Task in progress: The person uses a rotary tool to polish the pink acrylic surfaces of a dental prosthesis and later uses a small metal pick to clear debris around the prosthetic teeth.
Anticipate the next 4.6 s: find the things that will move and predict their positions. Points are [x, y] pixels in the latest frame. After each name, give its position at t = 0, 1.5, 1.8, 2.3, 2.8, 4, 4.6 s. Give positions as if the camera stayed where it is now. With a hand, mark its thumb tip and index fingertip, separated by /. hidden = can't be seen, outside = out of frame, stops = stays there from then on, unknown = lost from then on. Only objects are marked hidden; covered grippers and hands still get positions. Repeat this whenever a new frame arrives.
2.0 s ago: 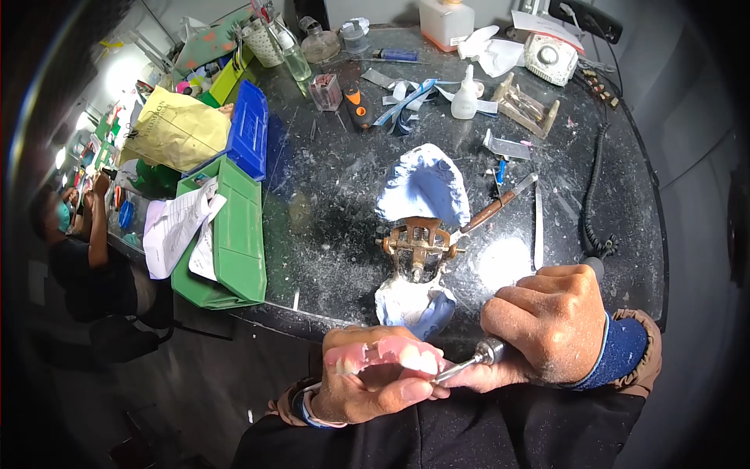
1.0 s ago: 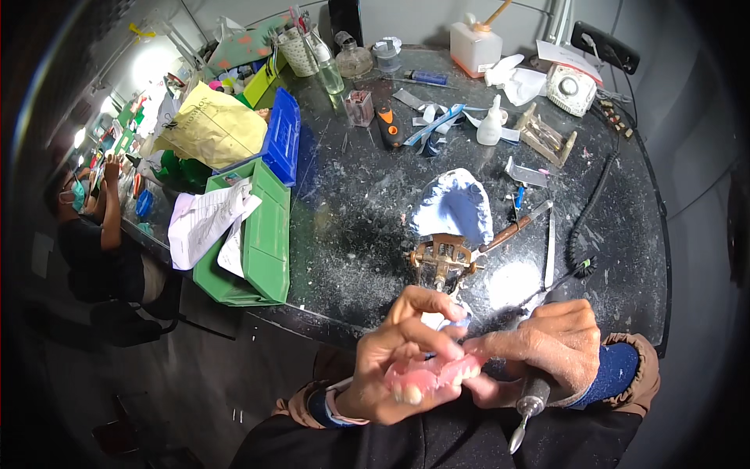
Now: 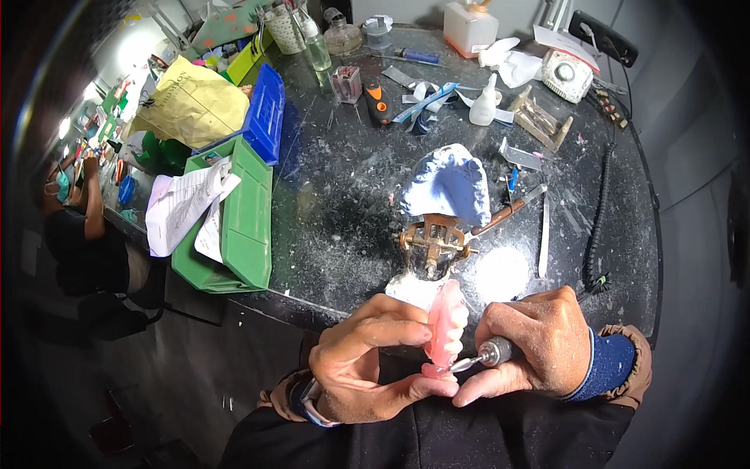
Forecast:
pink acrylic denture: [444, 328] [449, 311] [450, 323] [442, 325] [441, 320] [439, 327] [451, 346]
corded rotary handpiece: [499, 349] [536, 334] [550, 332] [518, 349] [492, 344] [490, 350] [540, 347]
left hand: [451, 393]/[423, 334] [455, 353]/[444, 326] [445, 396]/[431, 322] [456, 384]/[435, 337] [458, 377]/[431, 338] [450, 375]/[427, 343] [426, 395]/[443, 328]
right hand: [456, 403]/[494, 345] [483, 370]/[486, 338] [478, 362]/[507, 335] [458, 394]/[506, 333] [450, 394]/[484, 339] [452, 391]/[494, 340] [483, 357]/[467, 310]

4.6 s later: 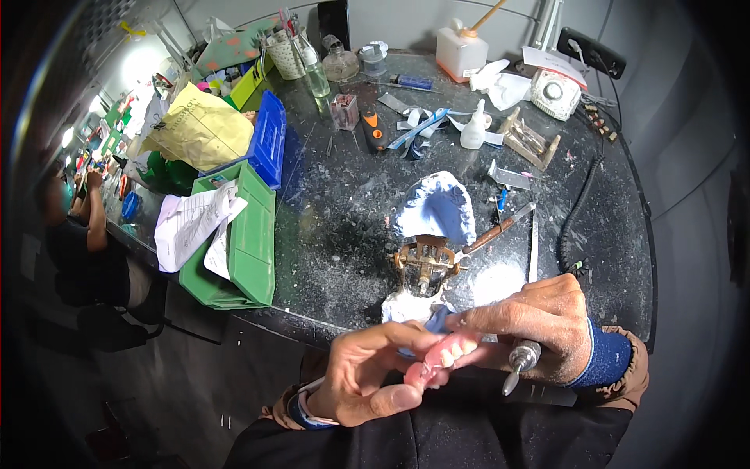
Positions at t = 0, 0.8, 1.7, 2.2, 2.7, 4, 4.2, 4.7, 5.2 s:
pink acrylic denture: [443, 354] [451, 336] [429, 375] [410, 365] [410, 361] [405, 383] [406, 385] [411, 380] [415, 374]
corded rotary handpiece: [526, 353] [532, 393] [558, 382] [490, 357] [488, 357] [501, 338] [500, 337] [497, 341] [499, 325]
left hand: [421, 399]/[436, 338] [417, 338]/[411, 302] [388, 405]/[443, 284] [394, 387]/[421, 298] [383, 375]/[410, 295] [418, 391]/[383, 353] [415, 390]/[383, 353] [363, 380]/[426, 347] [398, 398]/[415, 372]
right hand: [474, 364]/[457, 320] [468, 357]/[470, 339] [494, 390]/[491, 362] [450, 396]/[494, 349] [450, 387]/[495, 348] [457, 380]/[510, 335] [455, 372]/[509, 330] [451, 365]/[509, 334] [455, 357]/[508, 322]

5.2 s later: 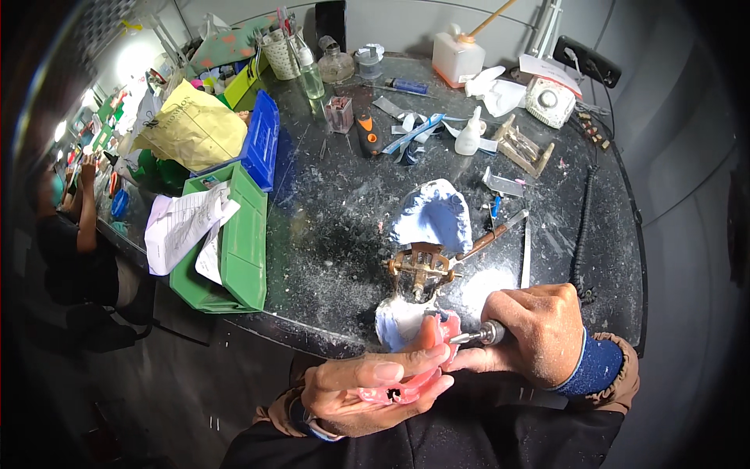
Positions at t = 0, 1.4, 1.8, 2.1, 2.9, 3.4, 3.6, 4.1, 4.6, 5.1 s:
pink acrylic denture: [412, 382] [457, 376] [452, 399] [453, 400] [458, 392] [465, 398] stops
corded rotary handpiece: [493, 332] [565, 382] [498, 376] [505, 386] [508, 378] [516, 389] [517, 381] [518, 388] [522, 380] [519, 386]
left hand: [395, 405]/[414, 380] [445, 373]/[412, 350] [433, 380]/[420, 377] [442, 384]/[419, 382] [442, 375]/[428, 365] [455, 383]/[439, 372] [456, 379]/[442, 369] [459, 378]/[450, 370] [461, 385]/[449, 371] [456, 383]/[442, 373]
right hand: [450, 364]/[502, 329] [482, 415]/[496, 374] [481, 441]/[490, 375] [483, 449]/[488, 378] [469, 432]/[495, 370] [470, 428]/[501, 372] [473, 430]/[503, 367] stops

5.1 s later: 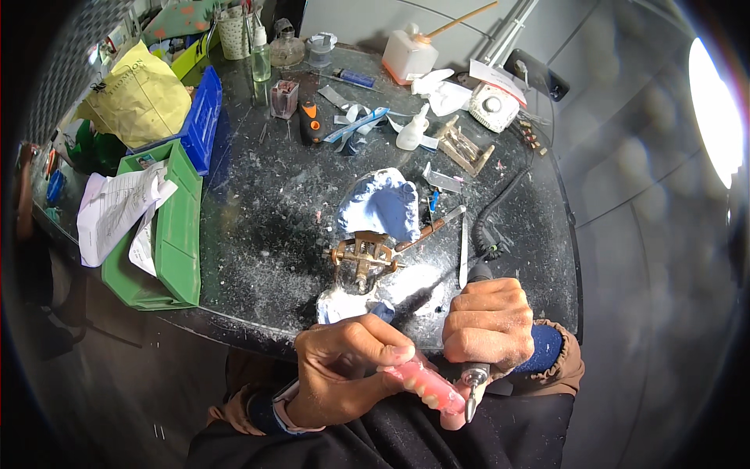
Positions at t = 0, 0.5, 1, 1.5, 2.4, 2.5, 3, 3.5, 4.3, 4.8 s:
pink acrylic denture: [428, 385] [426, 391] [418, 401] [421, 401] [408, 395] [408, 395] [402, 394] [391, 353] [377, 330] [376, 326]
corded rotary handpiece: [476, 371] [482, 371] [462, 377] [452, 372] [447, 368] [450, 371] [452, 372] [487, 365] [441, 331] [434, 339]
left hand: [412, 372]/[399, 363] [409, 374]/[388, 369] [400, 380]/[386, 385] [394, 372]/[393, 382] [378, 370]/[387, 378] [379, 370]/[385, 378] [378, 372]/[395, 373] [366, 352]/[355, 351] [361, 368]/[372, 354] [366, 370]/[371, 360]
right hand: [438, 416]/[456, 353] [441, 395]/[470, 349] [439, 428]/[445, 368] [446, 427]/[435, 366] [429, 413]/[438, 354] [429, 415]/[440, 356] [424, 408]/[443, 349] [420, 371]/[425, 340] [399, 367]/[450, 321] [394, 365]/[449, 328]

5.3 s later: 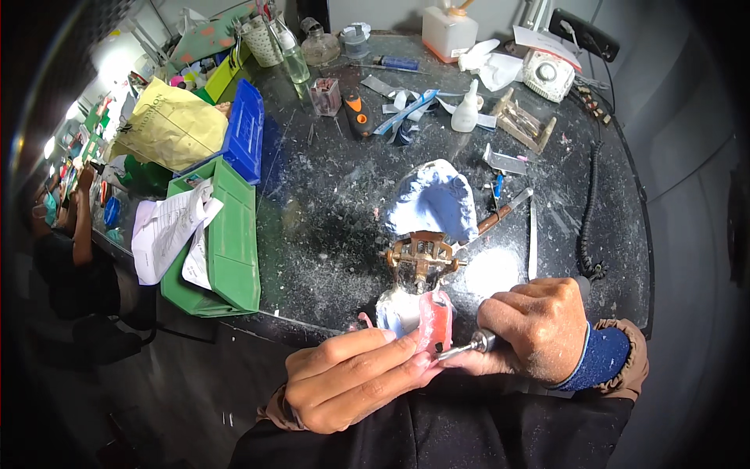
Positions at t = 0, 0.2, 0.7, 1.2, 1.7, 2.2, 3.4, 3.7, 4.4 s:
corded rotary handpiece: [486, 339] [494, 325] [493, 332] [500, 327] [493, 332] [486, 342] [477, 347] [476, 347] [513, 371]
left hand: [417, 369]/[426, 353] [422, 367]/[421, 360] [421, 368]/[420, 354] [418, 374]/[423, 361] [429, 378]/[426, 366] [435, 376]/[423, 366] [433, 369]/[418, 362] [434, 366]/[419, 360] [447, 366]/[429, 352]
right hand: [451, 365]/[508, 333] [448, 354]/[508, 324] [450, 350]/[512, 327] [454, 367]/[514, 319] [450, 367]/[506, 325] [448, 377]/[496, 336] [444, 376]/[498, 336] [444, 374]/[500, 336] [456, 369]/[459, 341]

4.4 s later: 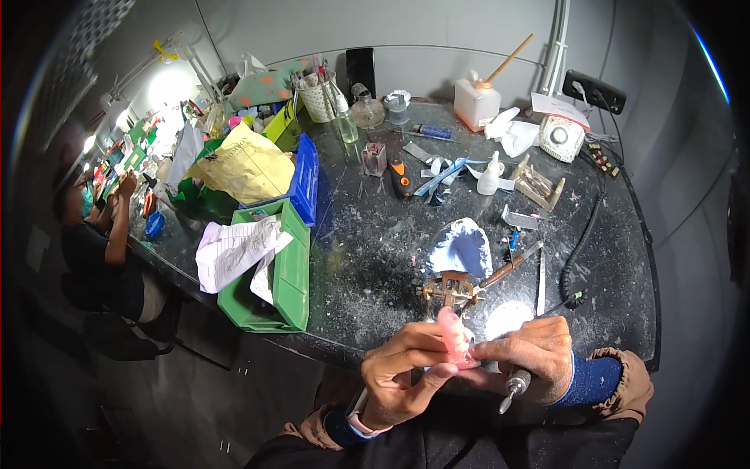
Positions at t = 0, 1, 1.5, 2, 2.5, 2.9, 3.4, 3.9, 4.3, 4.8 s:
pink acrylic denture: [455, 338] [463, 352] [466, 345] [476, 356] [492, 341] [495, 347] [492, 350] [481, 359] [482, 358] [473, 369]
corded rotary handpiece: [519, 379] [523, 360] [525, 359] [537, 355] [542, 358] [545, 375] [541, 365] [536, 367] [535, 370] [510, 356]
left hand: [465, 375]/[452, 363] [450, 396]/[434, 381] [461, 400]/[449, 388] [449, 399]/[440, 390] [460, 388]/[449, 376] [463, 353]/[453, 334] [476, 363]/[471, 339] [470, 363]/[466, 335] [485, 380]/[484, 334] [474, 377]/[479, 347]
right hand: [473, 379]/[476, 352] [492, 353]/[478, 350] [495, 363]/[482, 347] [501, 364]/[490, 350] [509, 366]/[497, 351] [506, 362]/[508, 333] [506, 347]/[504, 326] [501, 350]/[498, 331] [496, 364]/[502, 335] [473, 377]/[525, 341]

